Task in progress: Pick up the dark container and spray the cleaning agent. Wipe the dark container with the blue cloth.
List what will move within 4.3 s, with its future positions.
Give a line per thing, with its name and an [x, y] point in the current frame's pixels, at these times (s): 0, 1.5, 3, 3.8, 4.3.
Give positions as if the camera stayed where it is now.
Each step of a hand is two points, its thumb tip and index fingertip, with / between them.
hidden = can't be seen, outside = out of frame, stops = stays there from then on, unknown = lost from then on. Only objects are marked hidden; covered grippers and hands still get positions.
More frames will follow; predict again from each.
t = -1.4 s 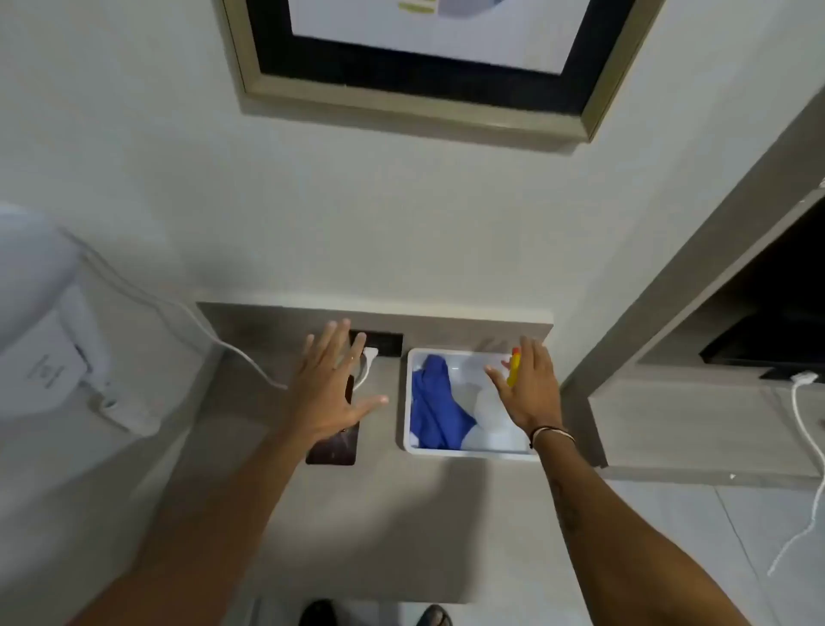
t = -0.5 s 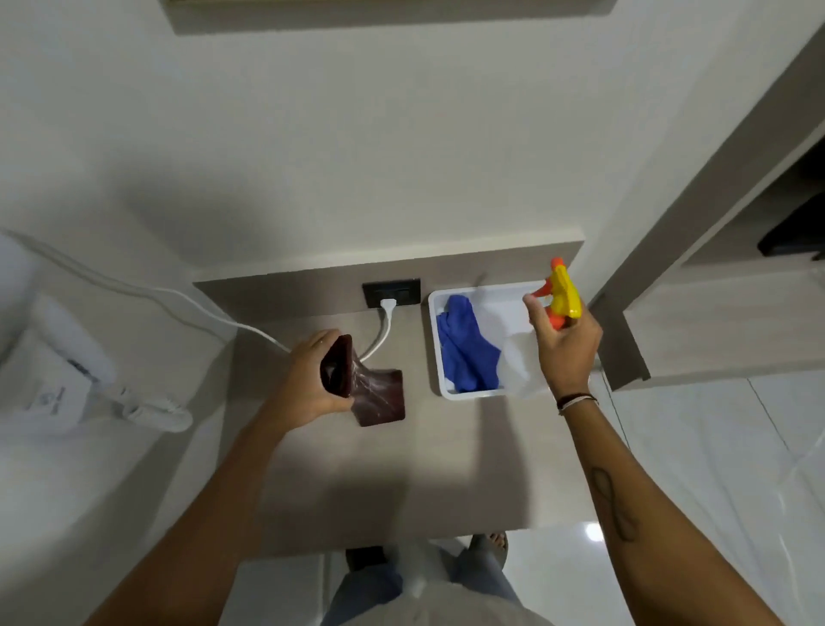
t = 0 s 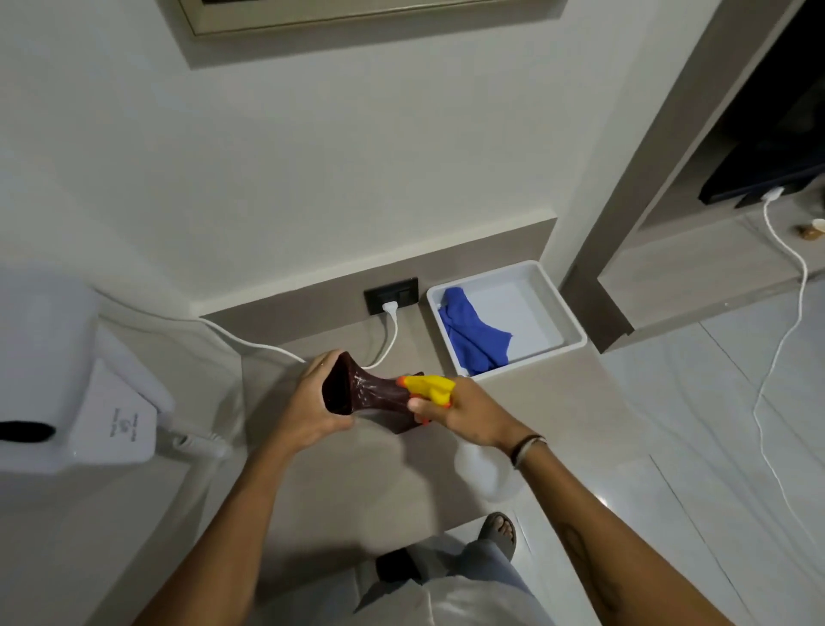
dark red hourglass-shaped container: [371, 392] [366, 397] [368, 392] [384, 394] [391, 392]
spray bottle with yellow trigger head: [462, 432] [442, 405] [415, 420] [548, 303] [541, 303]
left hand: [352, 424]/[340, 355] [357, 436]/[321, 371] [353, 378]/[337, 399] [397, 400]/[358, 347] [410, 410]/[375, 350]
right hand: [410, 401]/[400, 380] [420, 406]/[438, 406] [391, 424]/[411, 424] [524, 289]/[536, 281] [530, 296]/[539, 271]

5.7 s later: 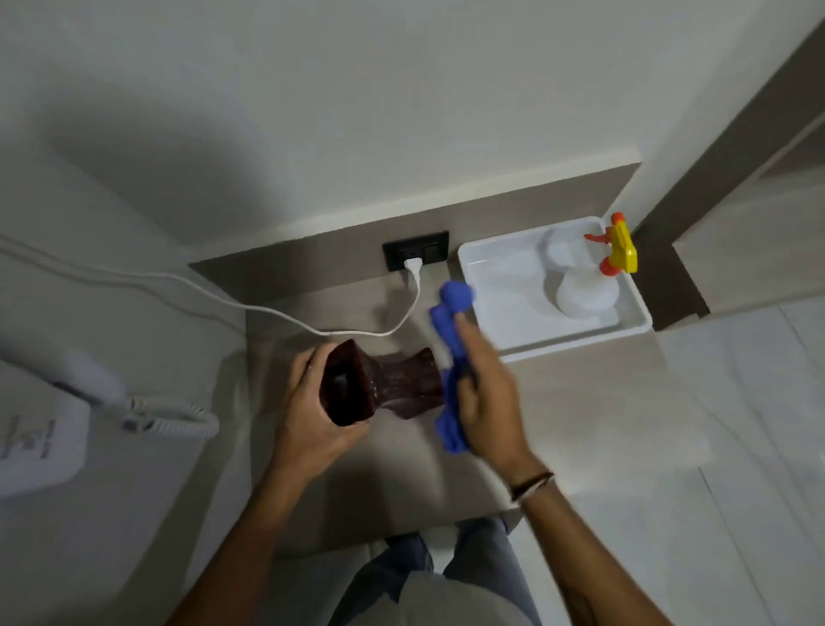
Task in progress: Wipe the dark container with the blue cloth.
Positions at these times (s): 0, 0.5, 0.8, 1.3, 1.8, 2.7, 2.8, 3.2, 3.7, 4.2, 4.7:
dark red hourglass-shaped container: [383, 383] [378, 395] [380, 391] [388, 393] [368, 397] [408, 376] [384, 379] [384, 380] [369, 371] [378, 369] [377, 372]
blue cloth: [451, 359] [414, 373] [448, 375] [463, 391] [430, 372] [377, 380] [437, 356] [446, 358] [444, 392] [452, 387] [442, 357]
left hand: [369, 423]/[345, 344] [371, 439]/[350, 367] [367, 435]/[343, 365] [370, 394]/[340, 345] [329, 373]/[331, 369] [373, 423]/[344, 352] [371, 423]/[334, 347] [370, 424]/[339, 351] [337, 364]/[329, 364] [368, 419]/[324, 335] [367, 412]/[328, 340]
right hand: [466, 370]/[459, 320] [418, 419]/[407, 363] [445, 400]/[436, 346] [479, 398]/[483, 347] [443, 403]/[439, 347] [392, 417]/[384, 362] [441, 407]/[437, 350] [447, 385]/[451, 341] [459, 392]/[458, 351] [464, 392]/[464, 349] [439, 388]/[437, 334]

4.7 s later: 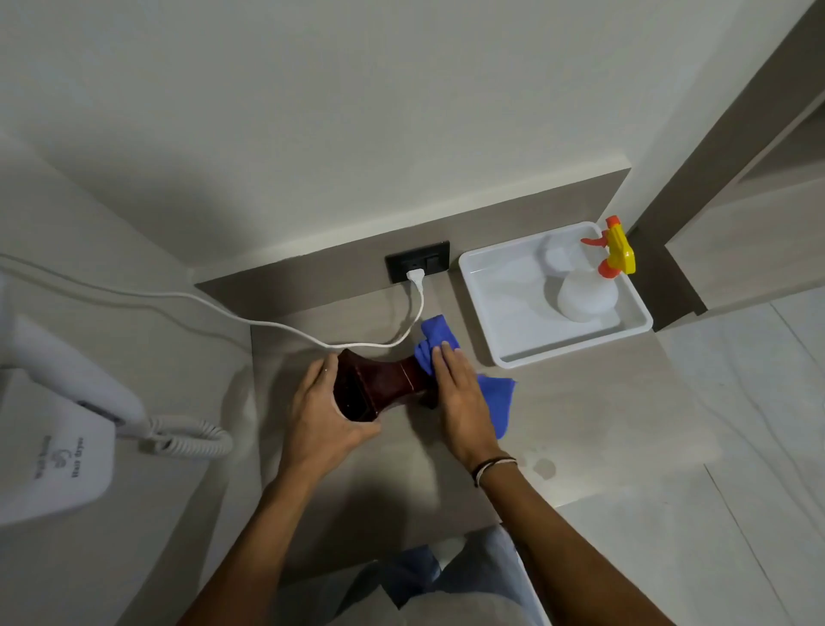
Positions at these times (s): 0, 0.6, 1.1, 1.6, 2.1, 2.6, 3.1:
dark red hourglass-shaped container: [388, 382] [410, 370] [392, 385] [414, 377] [379, 388] [377, 387] [418, 374]
blue cloth: [450, 364] [378, 370] [457, 412] [369, 365] [384, 365] [445, 359] [529, 302]
left hand: [380, 422]/[337, 353] [375, 425]/[337, 360] [383, 389]/[322, 329] [374, 420]/[346, 365] [372, 429]/[328, 365] [365, 422]/[327, 362] [422, 413]/[385, 340]
right hand: [450, 395]/[444, 342] [405, 410]/[382, 359] [472, 395]/[453, 360] [387, 418]/[376, 364] [413, 418]/[396, 361] [452, 408]/[443, 355] [548, 316]/[535, 272]

